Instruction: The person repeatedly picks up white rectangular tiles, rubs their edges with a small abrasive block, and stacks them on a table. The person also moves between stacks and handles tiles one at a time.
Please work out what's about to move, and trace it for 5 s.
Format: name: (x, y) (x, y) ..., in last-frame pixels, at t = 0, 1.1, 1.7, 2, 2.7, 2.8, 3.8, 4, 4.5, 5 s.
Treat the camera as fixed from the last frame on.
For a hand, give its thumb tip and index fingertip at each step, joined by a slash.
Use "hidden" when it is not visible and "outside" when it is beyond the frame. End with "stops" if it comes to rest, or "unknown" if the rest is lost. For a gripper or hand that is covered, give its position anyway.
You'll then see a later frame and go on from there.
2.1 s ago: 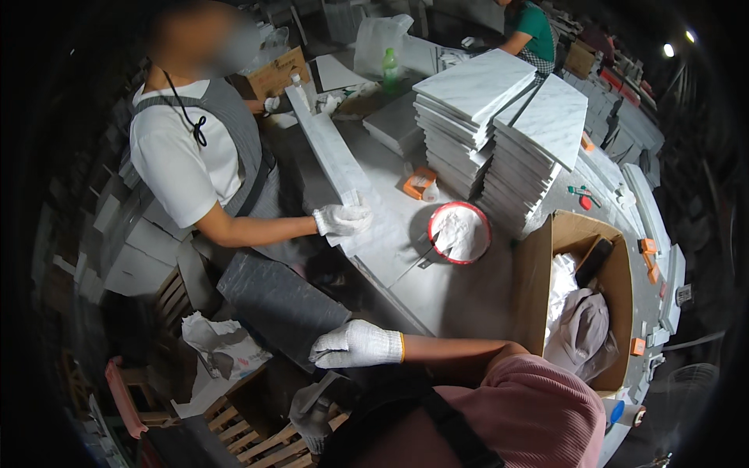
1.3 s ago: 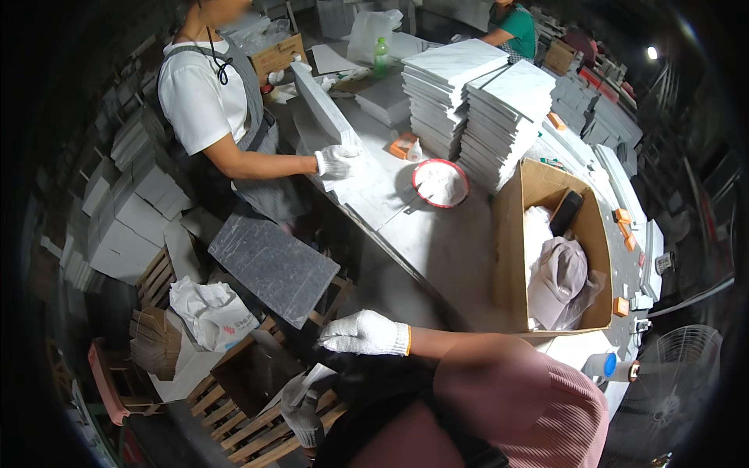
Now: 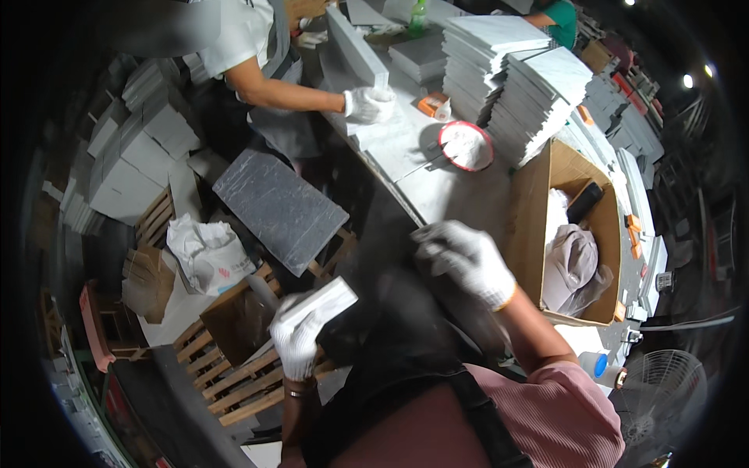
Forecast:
small white marble tile: (321, 305) (366, 244) (397, 219) (391, 222) (380, 228) (379, 232) (378, 232) (374, 233) (361, 234) (315, 269)
small thin gray abrasive piece: (420, 234) (573, 121) (566, 121) (565, 121) (567, 124) (567, 124) hidden hidden hidden hidden
left hand: (316, 309)/(313, 297) (361, 249)/(360, 243) (392, 217)/(397, 219) (388, 222)/(393, 222) (378, 227)/(382, 221) (376, 230)/(379, 223) (384, 232)/(376, 226) (381, 233)/(369, 227) (363, 236)/(355, 224) (330, 271)/(321, 261)
right hand: (433, 250)/(422, 241) (566, 126)/(575, 114) (560, 130)/(567, 109) (561, 132)/(566, 110) (563, 133)/(568, 112) (564, 134)/(569, 112) (495, 73)/(496, 42) (459, 121)/(445, 88) (381, 182)/(363, 163) (321, 254)/(318, 240)

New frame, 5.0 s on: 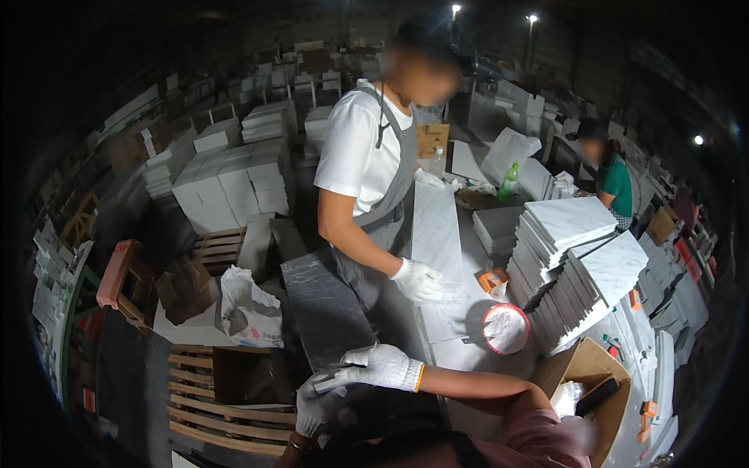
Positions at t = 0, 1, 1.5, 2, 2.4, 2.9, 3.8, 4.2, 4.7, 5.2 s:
small white marble tile: (332, 384) (318, 386) (325, 385) (341, 387) (343, 382) (336, 384) (322, 400) (329, 407) (317, 424) (316, 401)
small thin gray abrasive piece: hidden (343, 373) (356, 376) (367, 370) (361, 360) (357, 368) hidden hidden hidden hidden
left hand: (343, 391)/(340, 380) (318, 396)/(314, 386) (328, 396)/(324, 386) (327, 404)/(324, 399) (309, 403)/(311, 404) (329, 404)/(309, 375) (322, 405)/(319, 401) (328, 415)/(325, 411) (308, 427)/(304, 421) (300, 403)/(297, 399)
right hand: (342, 377)/(345, 364) (341, 391)/(335, 369) (340, 390)/(335, 373) (352, 383)/(348, 369) (356, 376)/(351, 362) (353, 382)/(347, 373) (416, 316)/(405, 316) (387, 323)/(376, 325) (304, 288)/(283, 295) (251, 355)/(248, 368)

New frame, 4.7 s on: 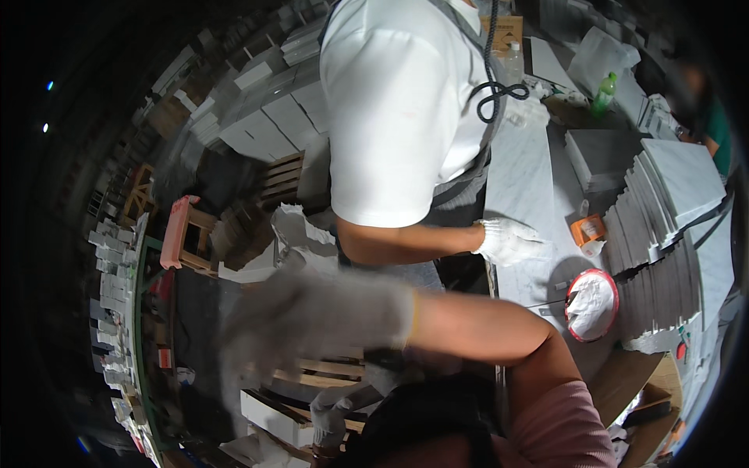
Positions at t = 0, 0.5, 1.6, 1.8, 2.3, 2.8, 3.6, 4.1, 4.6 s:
small white marble tile: (358, 397) (360, 370) (379, 388) (383, 384) (381, 388) (387, 381) (385, 387) (379, 391) (381, 391)
left hand: (348, 400)/(345, 393) (342, 373)/(341, 368) (375, 395)/(374, 386) (376, 391)/(375, 383) (380, 394)/(380, 384) (384, 387)/(384, 377) (382, 393)/(382, 382) (376, 399)/(377, 390) (372, 397)/(373, 389)
right hand: (260, 341)/(245, 341) (239, 390)/(247, 391) (401, 356)/(392, 353) (403, 360)/(395, 354) (402, 367)/(389, 356) (402, 364)/(389, 356) (390, 367)/(379, 362) (380, 369)/(377, 374) (448, 317)/(433, 311)

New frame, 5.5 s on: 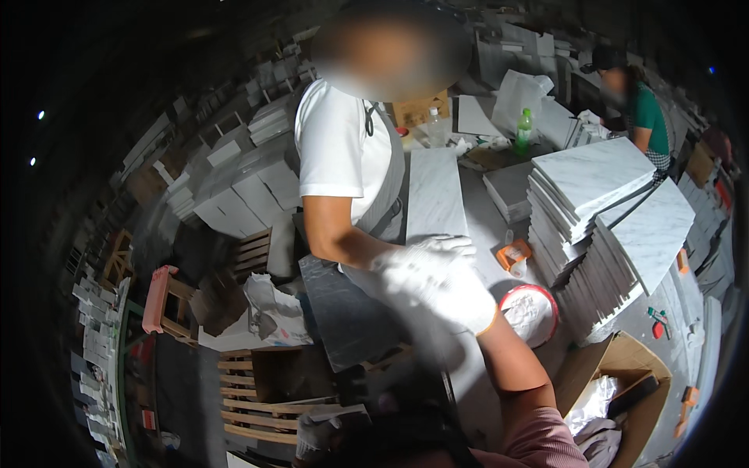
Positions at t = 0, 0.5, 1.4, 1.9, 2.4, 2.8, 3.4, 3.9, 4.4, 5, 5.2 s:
small white marble tile: (345, 417) (342, 411) (276, 444) (274, 458) (290, 458) (274, 422) (302, 416) (287, 422) (284, 384) (316, 388) (318, 386)
small thin gray abrasive piece: hidden hidden hidden hidden hidden (301, 395) hidden hidden (335, 329) (339, 375) (336, 375)
left hand: (339, 420)/(340, 416) (340, 418)/(336, 408) (270, 445)/(274, 436) (261, 465)/(266, 454) (274, 459)/(280, 458) (269, 432)/(270, 419) (298, 424)/(293, 405) (287, 429)/(286, 416) (278, 384)/(280, 371) (298, 381)/(309, 369) (301, 376)/(300, 360)
right hand: (397, 280)/(387, 258) (439, 277)/(426, 273) (306, 429)/(291, 424) (291, 451)/(276, 439) (309, 434)/(299, 426) (309, 395)/(296, 386) (286, 413)/(277, 411) (296, 414)/(288, 413) (342, 346)/(332, 323) (334, 390)/(330, 369) (330, 392)/(329, 374)

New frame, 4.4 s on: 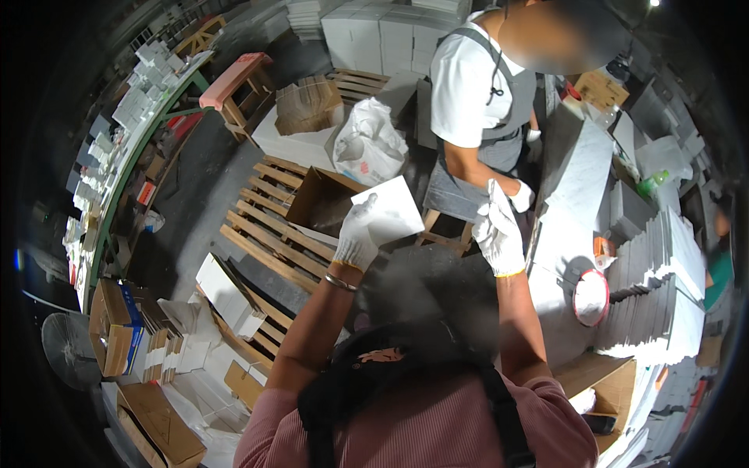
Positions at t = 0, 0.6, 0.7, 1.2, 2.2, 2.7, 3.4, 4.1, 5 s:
small white marble tile: (389, 211) (437, 232) (439, 231) (450, 219) (365, 267) (329, 299) (325, 314) (344, 313) (276, 344)
small thin gray abrasive piece: (491, 191) (474, 233) (474, 230) (492, 234) (398, 265) (361, 276) (391, 254) hidden hidden
left hand: (387, 206)/(391, 196) (423, 214)/(436, 210) (428, 212)/(428, 196) (447, 202)/(476, 216) (388, 291)/(391, 277) (342, 292)/(335, 294) (341, 306)/(340, 286) (361, 308)/(360, 292) (263, 304)/(278, 304)
right hand: (493, 209)/(487, 184) (460, 244)/(466, 222) (457, 243)/(464, 226) (478, 251)/(481, 221) (407, 271)/(398, 261) (357, 287)/(357, 273) (387, 260)/(381, 256) (350, 277)/(338, 263) (256, 289)/(258, 286)

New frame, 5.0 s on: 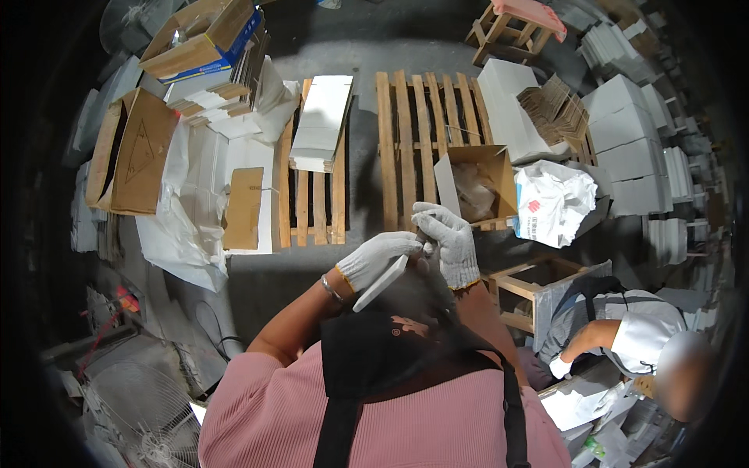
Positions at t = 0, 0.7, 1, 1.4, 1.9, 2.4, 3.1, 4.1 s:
small white marble tile: (382, 283) (354, 172) (391, 78) (415, 20) outside outside outside outside
left hand: (418, 245)/(425, 257) (375, 137)/(381, 146) (408, 61)/(415, 74) (422, 7)/(434, 17) outside outside outside outside
right hand: (422, 218)/(418, 209) (408, 102)/(401, 104) (414, 63)/(403, 69) outside outside outside outside outside

